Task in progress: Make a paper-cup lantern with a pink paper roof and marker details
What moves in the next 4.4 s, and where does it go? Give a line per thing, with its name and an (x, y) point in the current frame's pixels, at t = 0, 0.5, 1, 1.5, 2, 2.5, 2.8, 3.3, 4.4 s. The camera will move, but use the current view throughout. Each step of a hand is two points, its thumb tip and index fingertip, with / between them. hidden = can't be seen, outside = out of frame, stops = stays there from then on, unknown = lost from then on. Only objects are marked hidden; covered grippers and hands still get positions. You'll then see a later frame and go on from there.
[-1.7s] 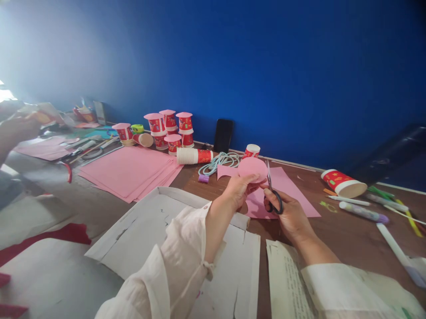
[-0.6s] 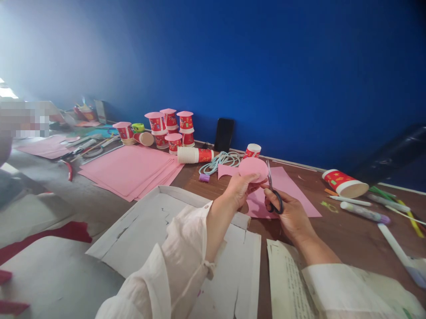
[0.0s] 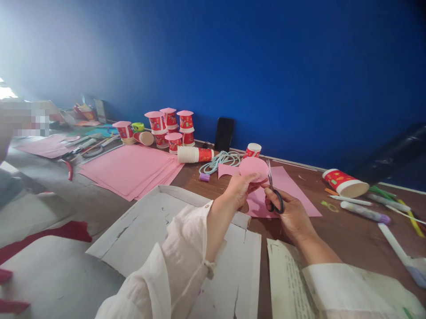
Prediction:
pink paper circle: (254, 169) (254, 169) (252, 163) (255, 163) (247, 169) (249, 162) (256, 163) (259, 166) (257, 166)
black-handled scissors: (272, 190) (272, 189) (286, 185) (294, 184) (305, 184) (272, 190) (268, 191) (267, 191) (264, 191)
left hand: (261, 174)/(260, 170) (260, 173)/(259, 169) (260, 169)/(256, 168) (261, 170)/(255, 170) (256, 172)/(251, 169) (250, 164)/(246, 166) (257, 166)/(253, 165) (259, 168)/(254, 170) (259, 168)/(253, 170)
right hand: (266, 189)/(261, 186) (265, 189)/(261, 186) (269, 187)/(265, 185) (270, 187)/(264, 185) (276, 187)/(278, 182) (259, 193)/(253, 194) (256, 195)/(251, 193) (257, 195)/(253, 193) (256, 194)/(257, 209)

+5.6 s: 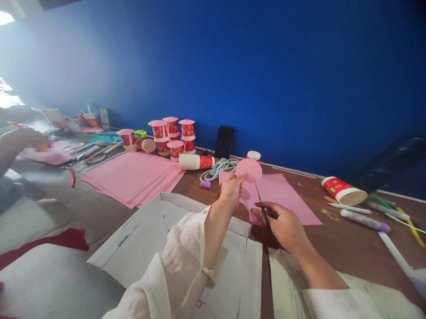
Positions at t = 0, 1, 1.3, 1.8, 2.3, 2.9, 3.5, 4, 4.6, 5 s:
pink paper circle: (249, 171) (269, 186) (271, 188) (276, 192) (277, 209) (278, 210) (274, 206) (271, 203) stops
black-handled scissors: (262, 206) (298, 207) (300, 209) (304, 205) stops
purple and white glue stick: (365, 221) (365, 221) (365, 221) (365, 221) (365, 221) (365, 221) (357, 216) (339, 193) (324, 198) (307, 200)
left hand: (246, 172)/(242, 176) (265, 188)/(260, 190) (266, 190)/(261, 191) (268, 194)/(264, 195) (268, 205)/(273, 202) (276, 208)/(274, 214) (275, 204)/(268, 214) (269, 204)/(268, 208) stops
right hand: (253, 209)/(256, 206) (291, 211)/(298, 206) (293, 214)/(296, 209) (291, 197)/(295, 195) (281, 209)/(282, 202) (285, 200)/(285, 197) (360, 219)/(355, 217) (332, 188)/(336, 173) (319, 200)/(312, 189) (296, 202)/(293, 200)

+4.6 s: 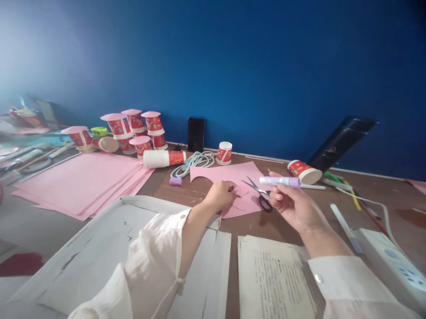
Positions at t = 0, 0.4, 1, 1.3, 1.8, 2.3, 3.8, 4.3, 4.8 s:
pink paper circle: (241, 191) (241, 190) (240, 191) (239, 191) (239, 190) (241, 190) (242, 191) (241, 190) (248, 176)
purple and white glue stick: (280, 181) (267, 185) (252, 188) (249, 187) (246, 191) (264, 188) (312, 181) (310, 185) (307, 188)
left hand: (235, 192)/(238, 193) (236, 192)/(238, 194) (238, 190)/(235, 195) (239, 189)/(235, 195) (236, 190)/(235, 194) (235, 191)/(235, 194) (236, 191)/(234, 194) (237, 191)/(234, 197) (241, 183)/(242, 184)
right hand: (278, 183)/(274, 174) (260, 188)/(258, 186) (245, 192)/(244, 188) (242, 192)/(242, 189) (241, 196)/(243, 194) (258, 191)/(258, 191) (312, 174)/(305, 178) unknown

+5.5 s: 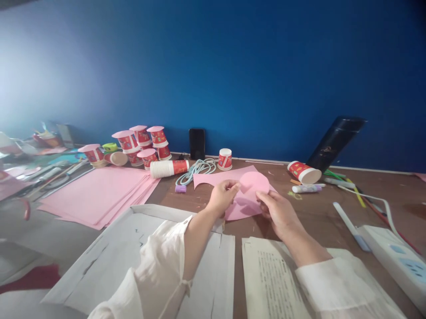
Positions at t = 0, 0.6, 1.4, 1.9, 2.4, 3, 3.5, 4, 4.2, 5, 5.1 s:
left hand: (239, 184)/(239, 186) (242, 187)/(241, 188) (245, 189)/(244, 192) (246, 189)/(245, 192) (247, 189)/(246, 192) (248, 191)/(246, 193) (250, 192)/(248, 195) (254, 195)/(247, 201) (255, 195)/(246, 200) (252, 197)/(251, 201) (253, 198)/(250, 202)
right hand: (256, 191)/(259, 199) (259, 188)/(262, 196) (255, 190)/(260, 193) (254, 189)/(257, 191) (254, 189)/(258, 192) (254, 189)/(257, 191) (255, 188)/(257, 192) (254, 191)/(257, 196) (253, 190)/(254, 194) (249, 192)/(252, 198) (250, 192)/(250, 193)

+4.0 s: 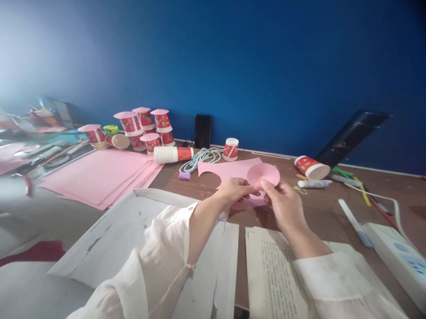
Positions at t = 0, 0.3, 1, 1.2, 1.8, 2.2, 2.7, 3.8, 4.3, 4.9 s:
pink paper circle: (264, 175) (262, 175) (263, 177) (263, 176) (266, 181) (251, 167) (268, 181) (254, 182) (262, 184) (258, 185)
left hand: (262, 187)/(253, 192) (263, 186)/(252, 191) (260, 188)/(257, 192) (260, 189)/(256, 193) (262, 192)/(257, 195) (253, 178)/(247, 184) (248, 176)/(255, 174) (255, 181)/(249, 181) (258, 187)/(257, 188) (260, 191)/(258, 189)
right hand: (262, 182)/(264, 187) (261, 182)/(260, 186) (257, 183)/(258, 189) (258, 183)/(257, 184) (264, 182)/(264, 181) (264, 179)/(265, 176) (287, 170)/(269, 176) (269, 179)/(259, 174) (268, 181)/(265, 174) (264, 182)/(262, 174)

